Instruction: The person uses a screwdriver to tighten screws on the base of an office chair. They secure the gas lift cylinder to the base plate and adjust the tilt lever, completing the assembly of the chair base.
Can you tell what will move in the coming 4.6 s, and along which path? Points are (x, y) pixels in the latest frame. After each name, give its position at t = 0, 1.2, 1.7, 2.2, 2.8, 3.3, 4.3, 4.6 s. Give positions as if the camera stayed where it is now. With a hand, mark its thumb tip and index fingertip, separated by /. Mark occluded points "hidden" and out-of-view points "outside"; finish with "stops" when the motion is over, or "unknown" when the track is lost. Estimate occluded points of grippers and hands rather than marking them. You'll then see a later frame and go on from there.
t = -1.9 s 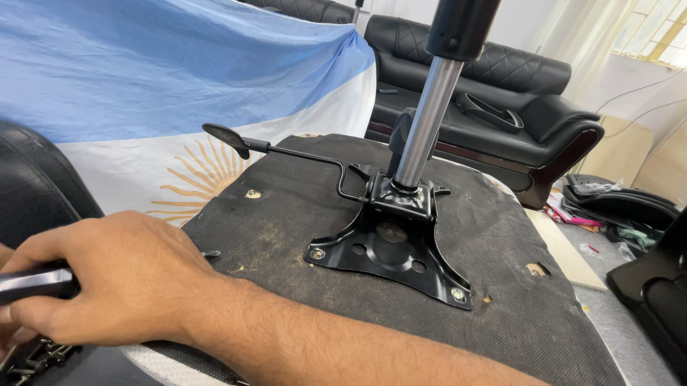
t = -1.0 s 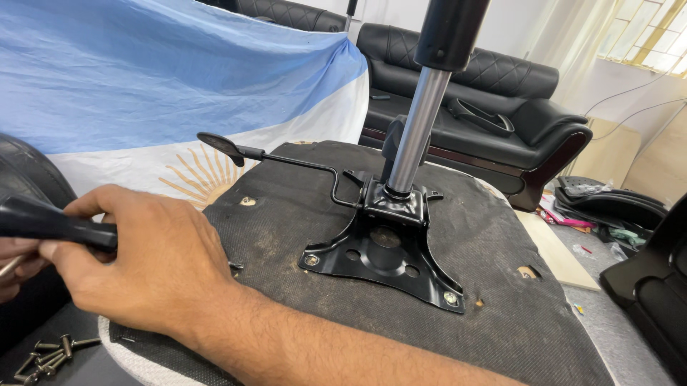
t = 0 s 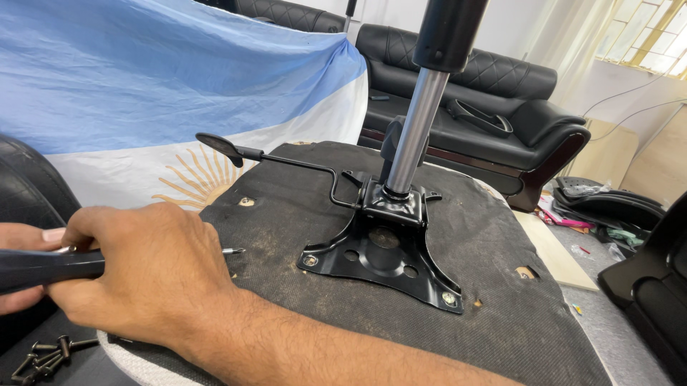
black-handled screwdriver: (75, 265) (171, 231) (356, 137) (461, 129) (474, 132) (441, 116) (377, 86) (382, 87)
metal screw: (67, 250) hidden (307, 138) (360, 117) (356, 159) (359, 157) (354, 165) (355, 163)
right hand: (71, 283)/(68, 246) (180, 249)/(178, 231) (322, 139)/(314, 165) (430, 120)/(408, 153) (483, 119)/(469, 123) (433, 100)/(437, 85) (375, 74)/(381, 69) (374, 73)/(376, 86)

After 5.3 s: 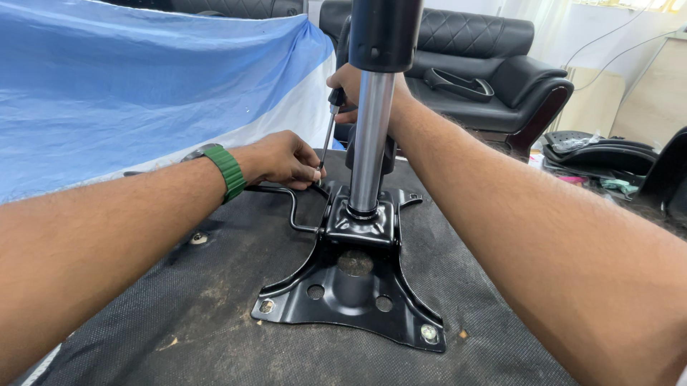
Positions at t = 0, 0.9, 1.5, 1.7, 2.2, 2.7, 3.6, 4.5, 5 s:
black-handled screwdriver: (337, 98) (333, 97) (330, 100) (329, 100) (326, 102) (322, 102) (324, 108) stops
left hand: (318, 176)/(318, 169) (322, 178)/(323, 176) (321, 178)/(323, 178) (322, 179)/(323, 178) (325, 174)/(323, 177) (329, 174)/(321, 177) (328, 165)/(326, 171) (331, 163)/(330, 169) (329, 159)/(332, 160)
right hand: (332, 80)/(337, 87) (327, 85)/(333, 96) (324, 90)/(333, 97) (324, 91)/(335, 93) (311, 97)/(330, 75) (309, 94)/(329, 79) (307, 101)/(325, 95) (310, 110)/(318, 92) (312, 107)/(319, 91)

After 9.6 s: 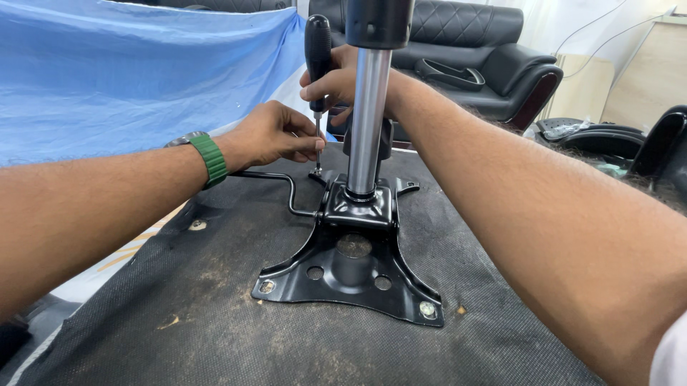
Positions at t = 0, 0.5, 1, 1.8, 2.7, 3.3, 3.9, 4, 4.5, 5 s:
right hand: (301, 94)/(308, 83) (302, 96)/(310, 83) (302, 94)/(310, 81) (301, 92)/(320, 78) (303, 98)/(312, 82) (304, 91)/(327, 84) (305, 99)/(312, 86) (303, 99)/(315, 88) (304, 100)/(323, 92) (306, 98)/(316, 87)

